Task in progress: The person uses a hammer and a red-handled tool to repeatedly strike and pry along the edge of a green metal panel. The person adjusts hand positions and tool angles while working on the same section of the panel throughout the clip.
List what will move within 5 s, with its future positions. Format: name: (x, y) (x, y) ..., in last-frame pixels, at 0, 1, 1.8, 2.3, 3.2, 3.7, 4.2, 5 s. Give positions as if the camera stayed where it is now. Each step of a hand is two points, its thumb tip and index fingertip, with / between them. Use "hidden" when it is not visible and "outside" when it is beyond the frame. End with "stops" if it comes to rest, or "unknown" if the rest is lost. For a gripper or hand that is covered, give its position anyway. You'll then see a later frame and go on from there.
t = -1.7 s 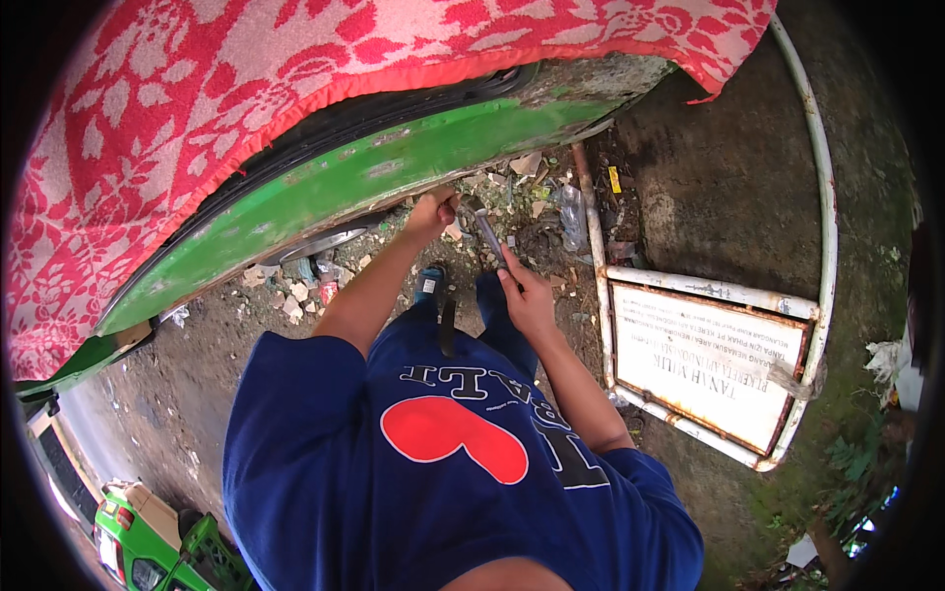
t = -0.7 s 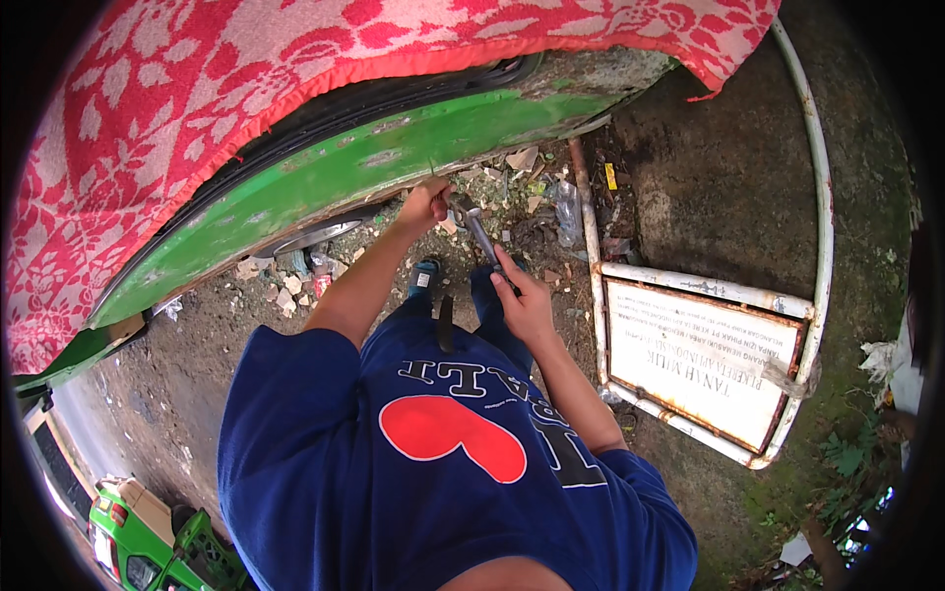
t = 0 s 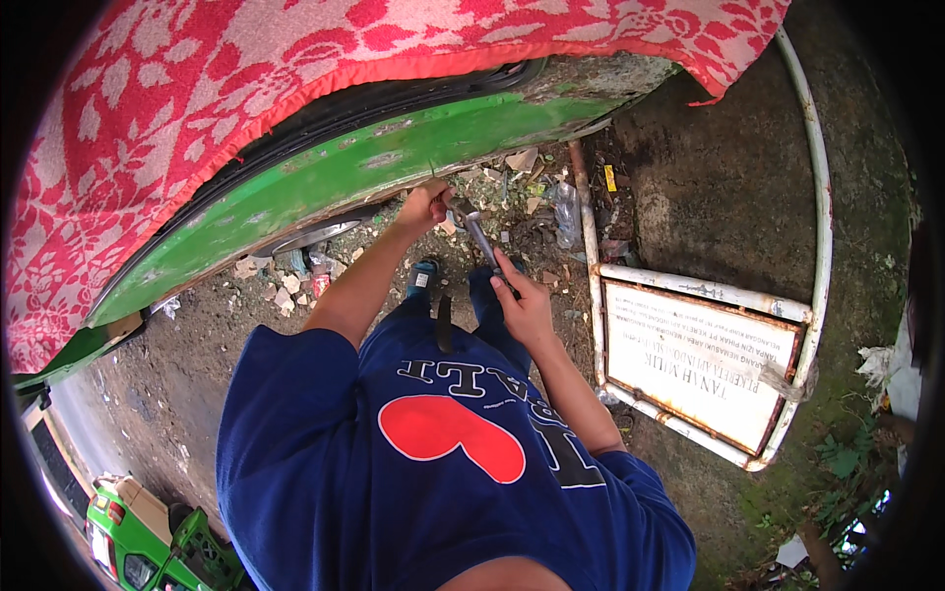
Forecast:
metal hammer: (481, 238) (500, 235) (487, 243) (504, 239) (486, 235) (496, 250) (488, 246) (503, 235)
left hand: (437, 207)/(450, 192) (451, 205)/(443, 207) (450, 195)/(441, 199) (450, 205)/(442, 204) (452, 194)/(445, 197) (447, 199)/(438, 204) (444, 192)/(435, 200) (445, 210)/(438, 208)

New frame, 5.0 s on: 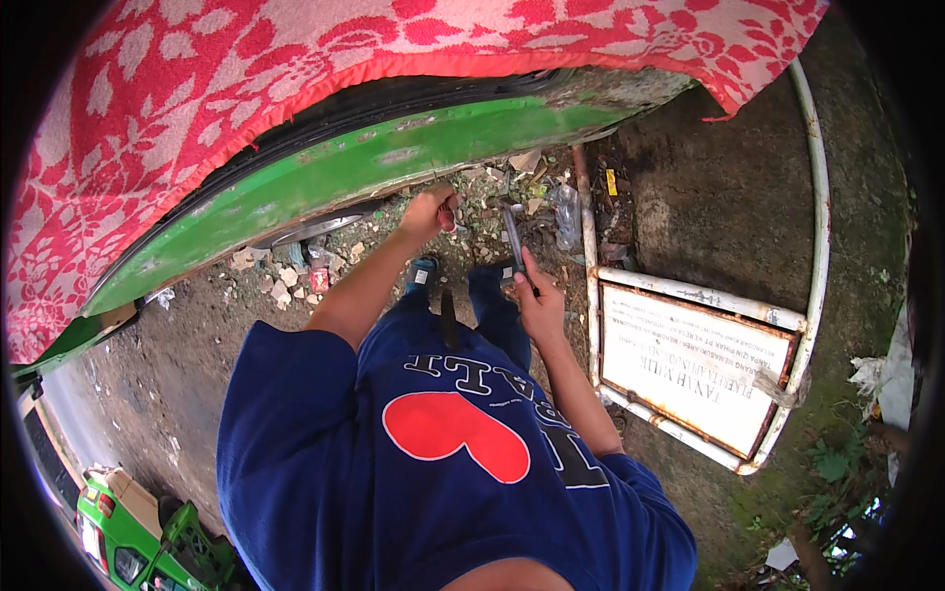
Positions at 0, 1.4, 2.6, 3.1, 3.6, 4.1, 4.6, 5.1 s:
metal hammer: (512, 236) (504, 240) (495, 236) (500, 247) (491, 239) (507, 241) (493, 244) (483, 249)
left hand: (453, 209)/(447, 207) (451, 206)/(444, 206) (450, 202)/(442, 205) (453, 203)/(446, 203) (456, 187)/(446, 197) (449, 208)/(446, 206) (448, 205)/(439, 208) (444, 195)/(434, 202)
right hand: (516, 278)/(523, 250) (510, 283)/(516, 256) (504, 276)/(509, 248) (507, 286)/(512, 261) (500, 281)/(504, 252) (512, 281)/(519, 253) (500, 283)/(506, 256) (493, 288)/(496, 259)

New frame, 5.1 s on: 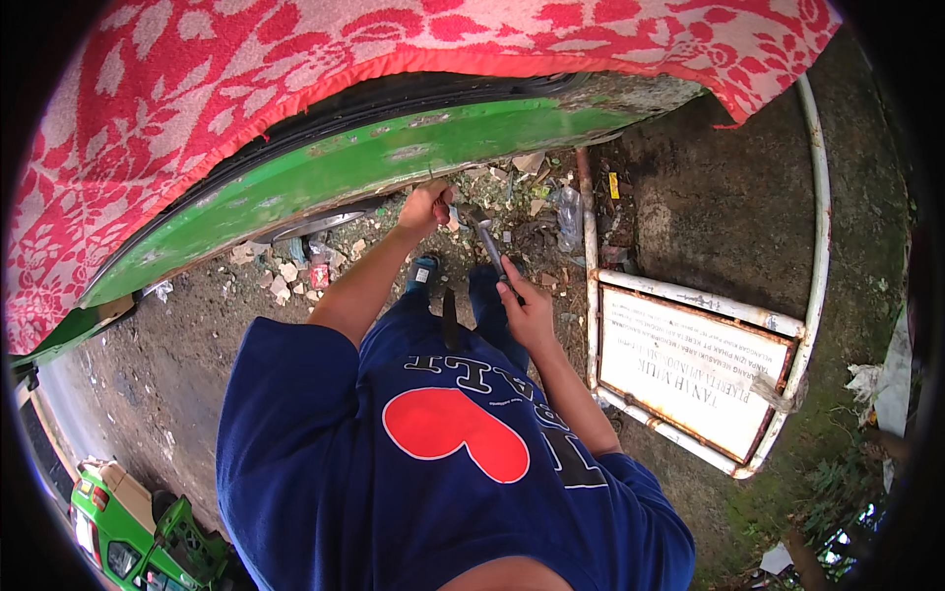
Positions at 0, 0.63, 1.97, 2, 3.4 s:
metal hammer: (490, 248) (502, 241) (471, 239) (466, 232) (500, 242)
right hand: (500, 287)/(504, 259) (509, 280)/(515, 253) (486, 277)/(487, 248) (487, 276)/(488, 247) (505, 284)/(514, 264)

